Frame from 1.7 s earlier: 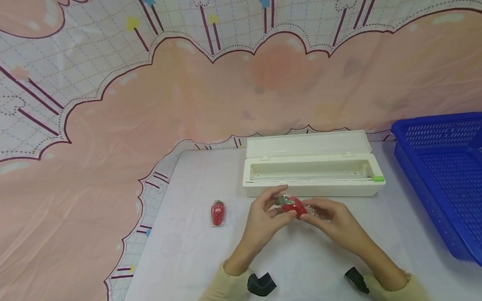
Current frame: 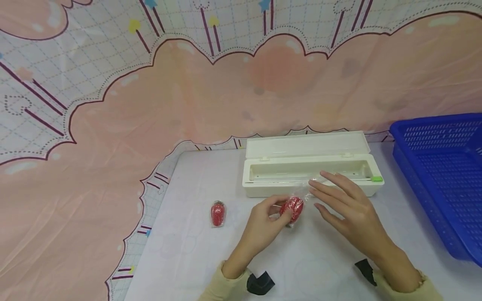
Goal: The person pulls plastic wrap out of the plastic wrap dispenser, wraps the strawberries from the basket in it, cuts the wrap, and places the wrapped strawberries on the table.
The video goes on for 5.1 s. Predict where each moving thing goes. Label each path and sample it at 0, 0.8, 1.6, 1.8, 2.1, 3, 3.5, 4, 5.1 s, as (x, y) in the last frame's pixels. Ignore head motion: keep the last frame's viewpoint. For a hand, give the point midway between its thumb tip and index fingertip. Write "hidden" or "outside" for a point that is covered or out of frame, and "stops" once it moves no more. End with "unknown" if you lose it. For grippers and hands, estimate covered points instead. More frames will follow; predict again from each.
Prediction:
plastic-wrapped red strawberry: (292, 210) (302, 219) (303, 209) (303, 208) (302, 207) (303, 205) (308, 214) (310, 221) (304, 214)
left hand: (288, 205) (295, 213) (295, 207) (294, 206) (295, 206) (296, 209) (299, 214) (302, 219) (297, 212)
right hand: (307, 199) (303, 204) (305, 204) (303, 203) (301, 204) (300, 199) (302, 202) (306, 208) (306, 212)

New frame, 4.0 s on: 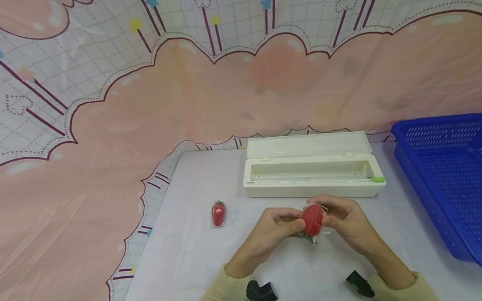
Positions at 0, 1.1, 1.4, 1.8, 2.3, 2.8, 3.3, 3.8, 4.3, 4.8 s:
plastic-wrapped red strawberry: (312, 222) (306, 215) (303, 212) (303, 207) stops
left hand: (303, 219) (299, 212) (296, 209) (292, 204) (291, 201) (295, 204) (294, 204) (293, 204) stops

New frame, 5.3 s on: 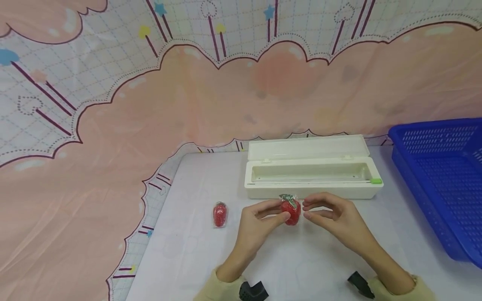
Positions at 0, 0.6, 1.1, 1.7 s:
plastic-wrapped red strawberry: (291, 210) (259, 213) (247, 217) hidden
left hand: (281, 208) (252, 212) (239, 215) unknown
right hand: (300, 208) (311, 210) (317, 211) unknown

